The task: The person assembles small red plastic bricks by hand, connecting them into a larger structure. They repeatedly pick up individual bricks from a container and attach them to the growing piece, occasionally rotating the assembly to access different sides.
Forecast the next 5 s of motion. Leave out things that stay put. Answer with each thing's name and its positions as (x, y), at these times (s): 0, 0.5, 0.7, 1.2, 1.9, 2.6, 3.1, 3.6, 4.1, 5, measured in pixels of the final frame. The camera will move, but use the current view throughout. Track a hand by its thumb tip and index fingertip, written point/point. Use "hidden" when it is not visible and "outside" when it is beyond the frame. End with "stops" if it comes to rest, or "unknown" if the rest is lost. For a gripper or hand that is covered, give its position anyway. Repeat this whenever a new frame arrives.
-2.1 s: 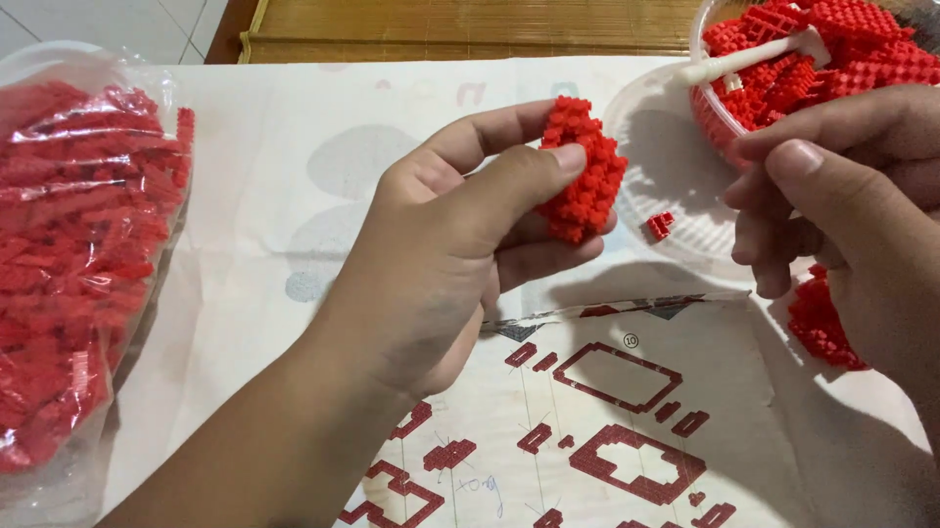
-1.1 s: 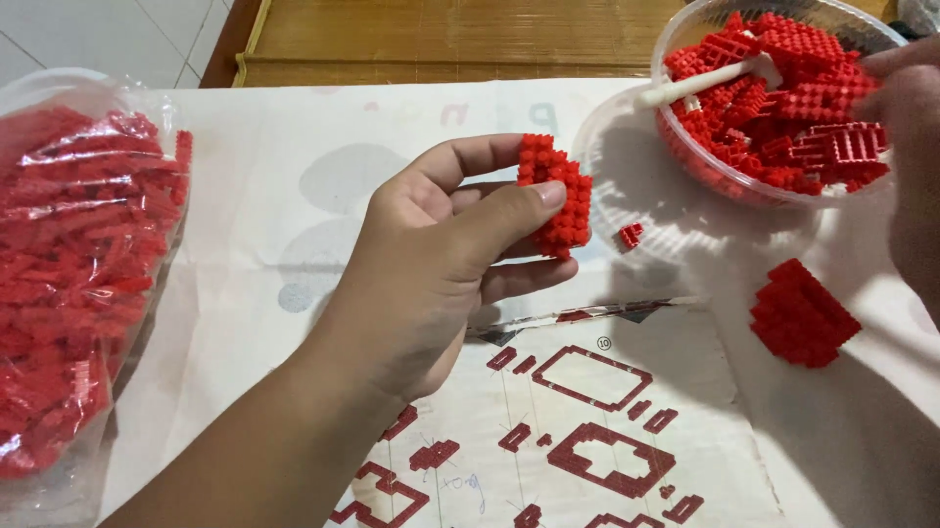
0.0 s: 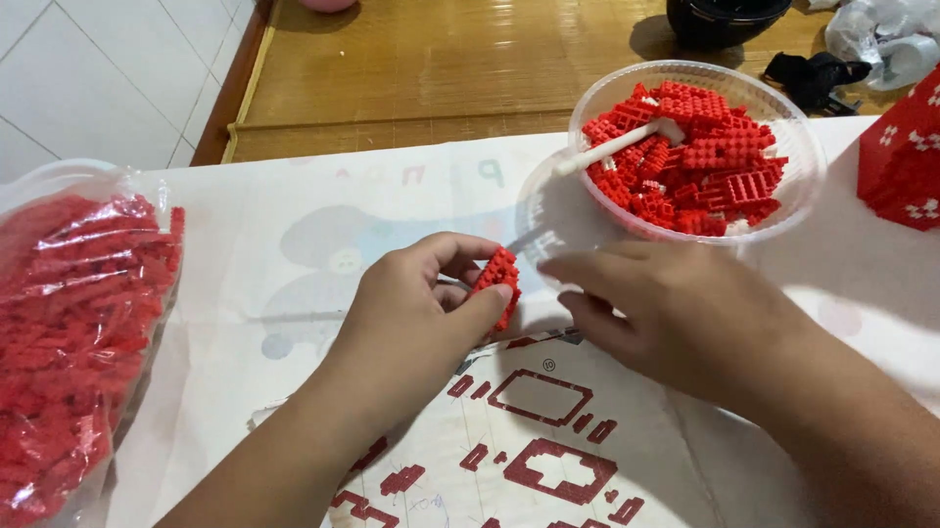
red brick assembly: (496, 286) (469, 283) (471, 302) (464, 303) (464, 307) (447, 299) (457, 311) (459, 316) (464, 322) (444, 294)
small red brick: (560, 271) (556, 274) (551, 276) (551, 279) (554, 277) (547, 281) (553, 278) (554, 277) (571, 275) (654, 216)
small red brick: (554, 276) (550, 279) (542, 278) (541, 278) (547, 277) (540, 275) (545, 275) (546, 277) (547, 277) (512, 248)
left hand: (502, 288)/(511, 267) (514, 274)/(505, 228) (536, 296)/(537, 276) (530, 290)/(531, 282) (538, 297)/(530, 275) (518, 278)/(531, 259) (527, 286)/(538, 266) (530, 293)/(540, 271) (546, 305)/(547, 254) (504, 263)/(505, 240)
right hand: (577, 302)/(547, 268) (558, 297)/(561, 267) (552, 279)/(558, 273) (550, 283)/(552, 262) (572, 277)/(565, 269) (559, 294)/(549, 258) (560, 280)/(564, 271) (567, 272)/(556, 263) (565, 260)/(588, 271) (658, 221)/(655, 211)

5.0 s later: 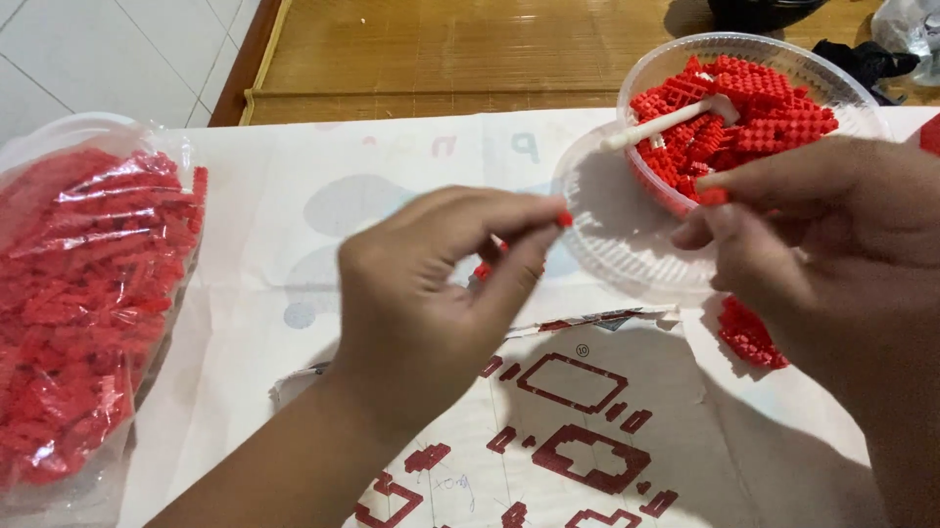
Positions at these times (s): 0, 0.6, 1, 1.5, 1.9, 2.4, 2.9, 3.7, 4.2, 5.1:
red brick assembly: (489, 265) (513, 259) (531, 264) (497, 215) (509, 213) (505, 206) (509, 210) (556, 253) (577, 293) (576, 285)
small red brick: (712, 195) (597, 305) (608, 293) (588, 335) (583, 329) (582, 353) (576, 345) (600, 290) hidden hidden
left hand: (556, 235)/(561, 210) (528, 260)/(506, 268) (538, 288)/(553, 250) (543, 223)/(532, 176) (500, 188)/(519, 160) (499, 187)/(515, 155) (503, 191)/(521, 158) (548, 245)/(590, 197) (578, 268)/(627, 236) (557, 276)/(618, 229)
right hand: (719, 200)/(718, 188) (608, 305)/(604, 305) (616, 332)/(597, 326) (606, 339)/(579, 328) (593, 336)/(577, 322) (586, 353)/(572, 348) (585, 346)/(574, 339) (611, 279)/(608, 265) (610, 274)/(598, 247) (601, 277)/(581, 257)

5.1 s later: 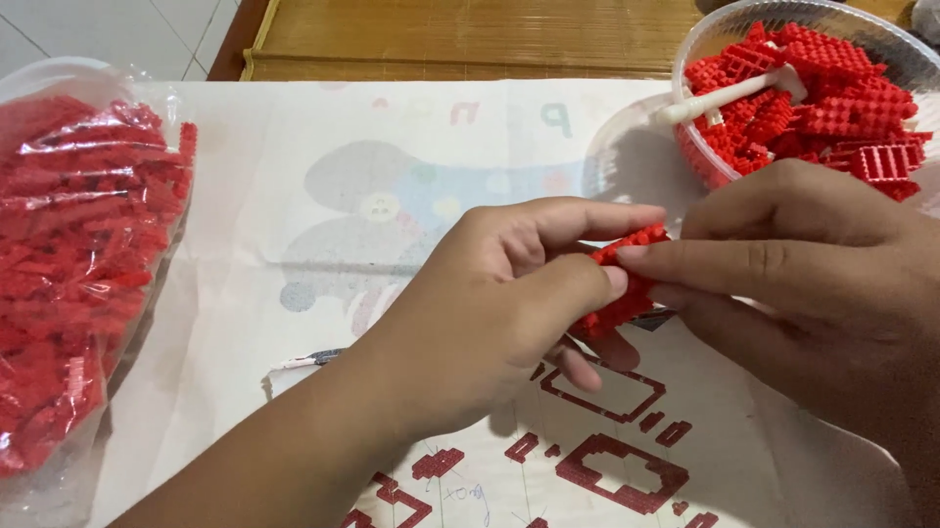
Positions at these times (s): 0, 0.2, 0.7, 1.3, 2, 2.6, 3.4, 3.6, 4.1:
red brick assembly: (624, 282) (628, 280) (631, 265) (627, 261) (626, 262) (620, 266) (622, 268) (621, 277) (612, 286)
left hand: (611, 272)/(679, 219) (612, 274)/(676, 216) (632, 277)/(670, 239) (633, 276)/(664, 236) (626, 278)/(661, 236) (629, 289)/(661, 251) (641, 294)/(665, 243) (645, 308)/(667, 257) (641, 316)/(657, 276)
right hand: (651, 274)/(633, 249) (650, 283)/(649, 239) (658, 278)/(675, 252) (650, 279)/(662, 253) (654, 286)/(661, 255) (668, 302)/(643, 261) (660, 308)/(651, 249) (655, 316)/(655, 264) (644, 312)/(636, 266)

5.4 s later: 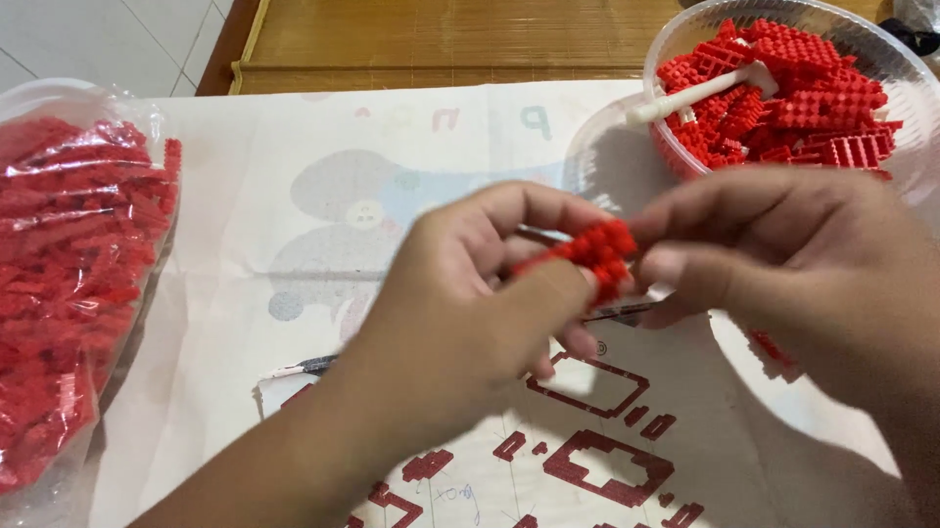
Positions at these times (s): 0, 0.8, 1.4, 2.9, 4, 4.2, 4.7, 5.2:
red brick assembly: (590, 261) (544, 215) (593, 277) (599, 273) (592, 263) (591, 263) (585, 259) (595, 264)
left hand: (591, 276)/(611, 243) (536, 205)/(566, 184) (611, 260)/(626, 250) (583, 247)/(625, 231) (583, 250)/(625, 239) (587, 251)/(628, 242) (591, 258)/(624, 251) (595, 259)/(634, 245)
right hand: (649, 273)/(626, 233) (635, 269)/(627, 264) (610, 279)/(630, 227) (636, 274)/(625, 225) (627, 261)/(624, 237) (630, 261)/(629, 238) (636, 273)/(625, 250) (643, 264)/(632, 239)

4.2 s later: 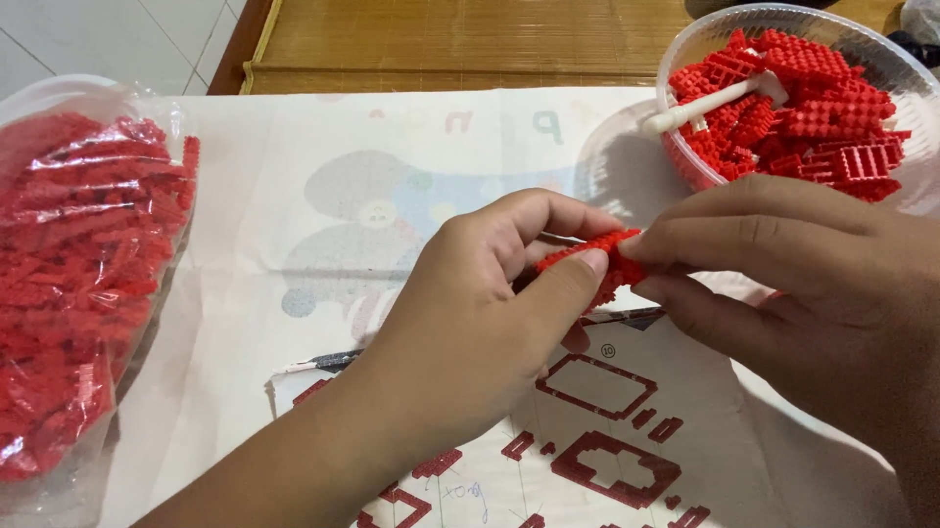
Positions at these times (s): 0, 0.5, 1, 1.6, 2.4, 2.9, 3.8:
left hand: (596, 254)/(636, 245) (600, 261)/(632, 255) (603, 262)/(642, 249) (605, 253)/(639, 235) (594, 266)/(639, 248) (604, 264)/(631, 239) (606, 290)/(631, 272)
right hand: (637, 264)/(638, 242) (644, 276)/(633, 253) (650, 268)/(640, 243) (642, 284)/(645, 241) (650, 300)/(629, 252) (652, 274)/(631, 233) (634, 308)/(617, 269)

